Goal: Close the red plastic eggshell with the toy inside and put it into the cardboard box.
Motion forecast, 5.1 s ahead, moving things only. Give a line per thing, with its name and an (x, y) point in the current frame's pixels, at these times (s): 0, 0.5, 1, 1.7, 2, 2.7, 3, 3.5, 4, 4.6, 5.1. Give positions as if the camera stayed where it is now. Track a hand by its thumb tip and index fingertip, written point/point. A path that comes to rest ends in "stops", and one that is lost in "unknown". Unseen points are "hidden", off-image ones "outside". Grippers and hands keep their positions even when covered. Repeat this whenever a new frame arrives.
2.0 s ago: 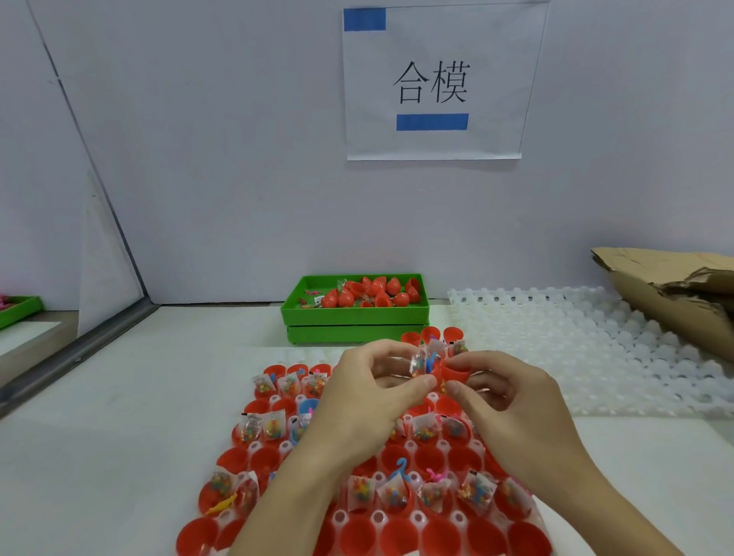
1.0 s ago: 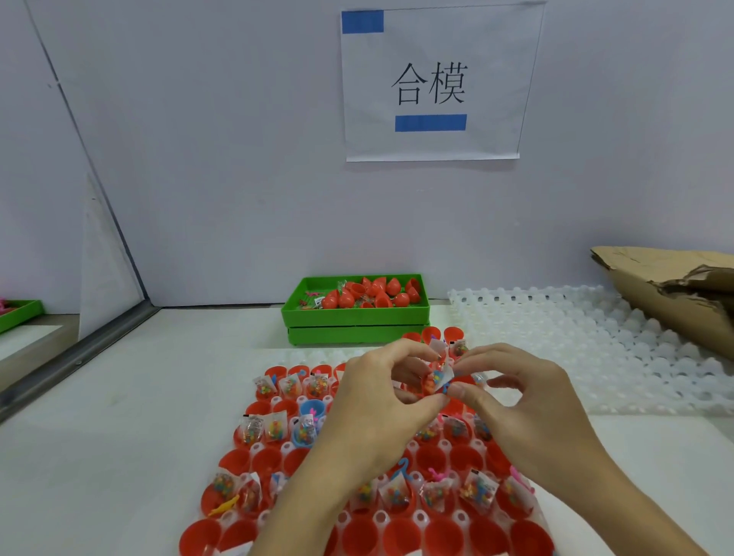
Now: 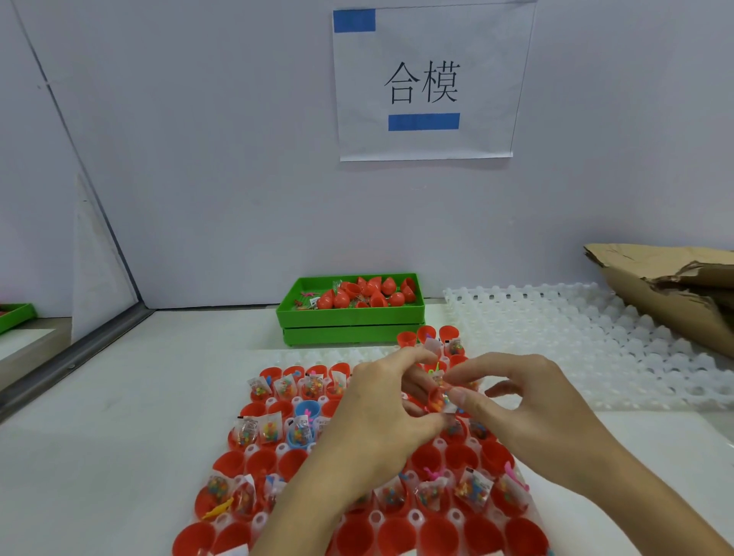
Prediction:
red plastic eggshell: (434, 399) (441, 407) (437, 407) (439, 384) (437, 386) (442, 380) (464, 374) (459, 363) (453, 372) (447, 365) (447, 361)
small toy in clear packet: (443, 394) (452, 406) (449, 396) (446, 383) (444, 385) (446, 377) (449, 371) (444, 375) (442, 377) hidden hidden
left hand: (452, 412)/(445, 351) (460, 417)/(450, 351) (454, 416)/(457, 400) (454, 391)/(450, 381) (456, 391)/(451, 381) (451, 382)/(460, 368) (448, 382)/(453, 367) (445, 381)/(449, 369) (451, 383)/(451, 366) (439, 371)/(444, 346) (444, 362)/(448, 346)
right hand: (447, 391)/(438, 382) (449, 391)/(454, 393) (442, 410)/(436, 406) (451, 390)/(446, 362) (448, 393)/(441, 380) (442, 378)/(443, 348) (486, 348)/(448, 344) (473, 368)/(462, 352) (477, 376)/(456, 357) (466, 374)/(456, 345) (455, 375)/(452, 346)

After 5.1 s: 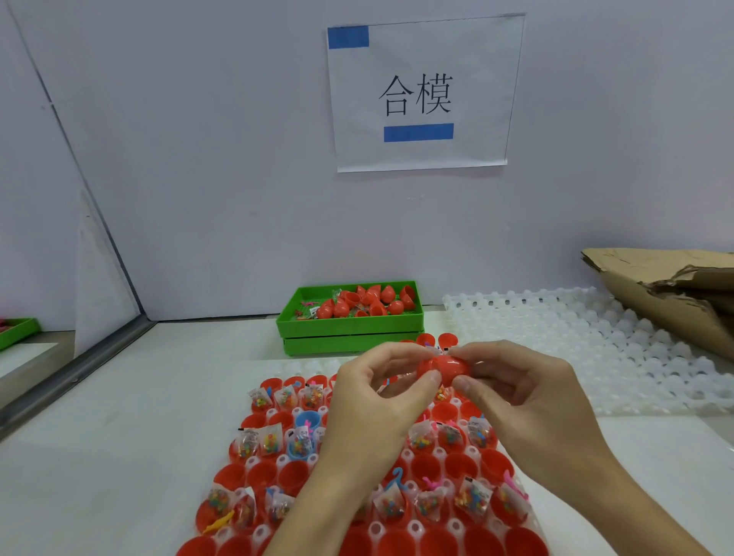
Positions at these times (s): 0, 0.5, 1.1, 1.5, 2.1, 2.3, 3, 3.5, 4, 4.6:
left hand: (441, 371)/(444, 355) (435, 364)/(440, 350) (436, 363)/(441, 340) (432, 370)/(440, 347) (443, 375)/(436, 342) (447, 378)/(442, 343) (457, 388)/(446, 348) (454, 391)/(446, 347) (447, 398)/(452, 350) (441, 393)/(454, 357)

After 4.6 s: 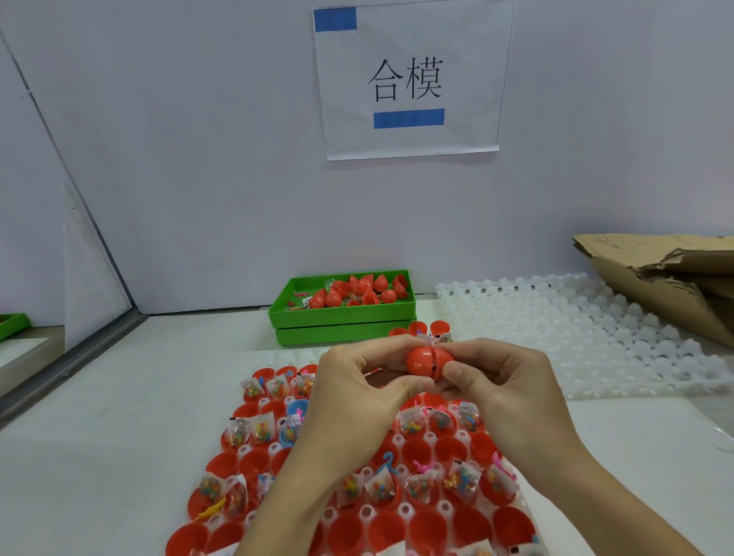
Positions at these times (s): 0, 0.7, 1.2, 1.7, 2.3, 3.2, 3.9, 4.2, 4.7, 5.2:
red plastic eggshell: (430, 362) (429, 365) (428, 364) (427, 364) (428, 363) (426, 377) (431, 368) stops
left hand: (430, 378)/(442, 342) (433, 378)/(436, 339) (429, 378)/(435, 336) (430, 379)/(434, 340) (432, 380)/(436, 343) (410, 389)/(432, 358) (443, 378)/(439, 337) (437, 372)/(436, 337) (434, 378)/(434, 339) (419, 379)/(431, 344)
right hand: (439, 364)/(432, 350) (433, 375)/(430, 354) (439, 364)/(427, 347) (438, 366)/(430, 349) (431, 370)/(426, 353) (428, 384)/(425, 367) (441, 370)/(434, 362) (441, 371)/(436, 353) (437, 381)/(435, 354) (438, 381)/(434, 362)

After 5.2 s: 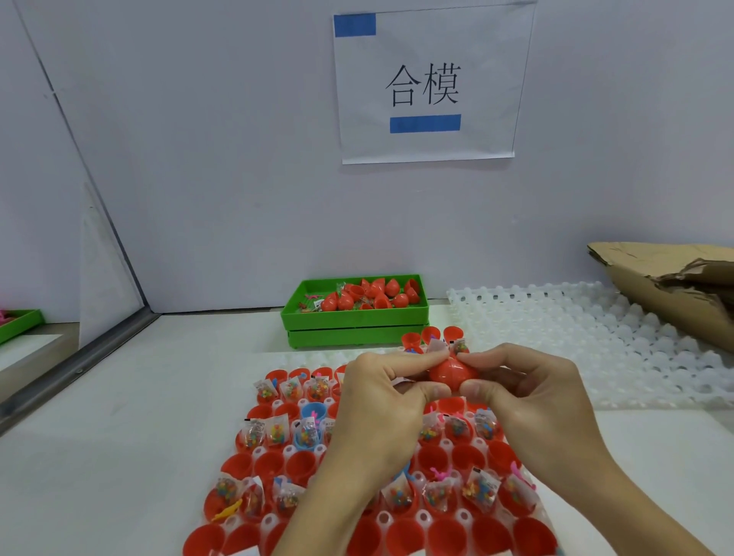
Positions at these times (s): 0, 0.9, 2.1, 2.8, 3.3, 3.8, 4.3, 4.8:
red plastic eggshell: (452, 374) (447, 380) (454, 367) (441, 362) (452, 368) (464, 361) (458, 371) (479, 375)
left hand: (437, 384)/(450, 350) (429, 386)/(455, 357) (460, 387)/(455, 346) (456, 376)/(449, 349) (460, 382)/(468, 338) (480, 404)/(450, 322) (466, 399)/(459, 345) (487, 400)/(480, 355)
right hand: (456, 387)/(454, 367) (454, 391)/(447, 373) (460, 370)/(459, 359) (469, 354)/(450, 335) (455, 377)/(439, 346) (461, 371)/(448, 336) (455, 374)/(434, 373) (493, 355)/(437, 364)

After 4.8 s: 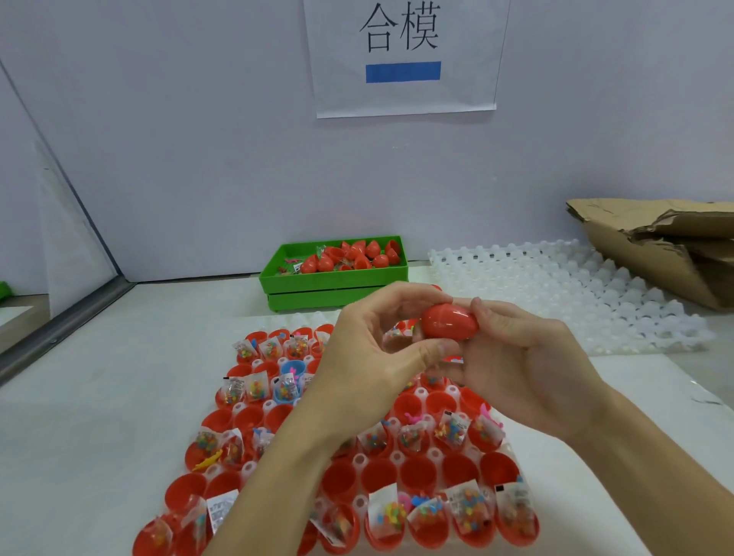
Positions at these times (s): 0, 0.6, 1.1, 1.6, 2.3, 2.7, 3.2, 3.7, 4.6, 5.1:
red plastic eggshell: (450, 322) (437, 316) (433, 318) (434, 316) (433, 318) (435, 317) (433, 321) (429, 325) stops
left hand: (456, 345)/(451, 303) (435, 333)/(448, 290) (438, 331)/(438, 295) (440, 329)/(440, 292) (437, 330)/(443, 293) (446, 333)/(440, 292) (437, 335)/(438, 295) (416, 335)/(436, 303) (411, 331)/(426, 292) (416, 331)/(431, 295)
right hand: (463, 302)/(410, 314) (453, 301)/(412, 294) (437, 321)/(426, 297) (435, 317)/(429, 291) (433, 325)/(426, 294) (436, 330)/(428, 291) (432, 328)/(430, 299) (428, 329)/(423, 304) (433, 321)/(419, 307) (435, 323)/(424, 308)

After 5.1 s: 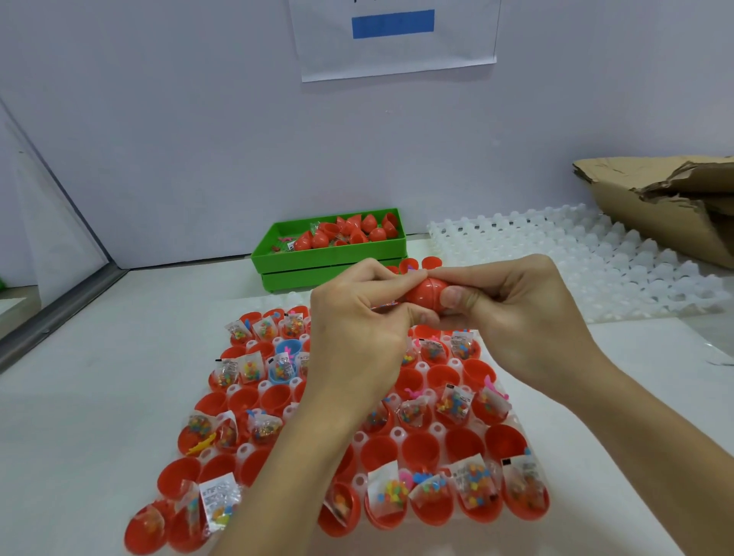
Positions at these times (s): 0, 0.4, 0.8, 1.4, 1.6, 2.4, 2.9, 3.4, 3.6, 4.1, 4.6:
left hand: (414, 302)/(429, 263) (402, 306)/(424, 273) (407, 298)/(433, 260) (448, 298)/(435, 252) (449, 302)/(438, 258) (436, 310)/(430, 270) (440, 301)/(426, 262) (433, 299)/(426, 257) (428, 300)/(429, 259) (414, 301)/(428, 268) (444, 291)/(430, 265)
right hand: (434, 293)/(421, 276) (430, 305)/(411, 280) (440, 284)/(421, 264) (428, 293)/(408, 272) (429, 292)/(408, 270) (437, 281)/(415, 274) (443, 276)/(421, 272) (447, 276)/(423, 273) (439, 283)/(427, 270) (427, 292)/(412, 278) (441, 274)/(422, 260)

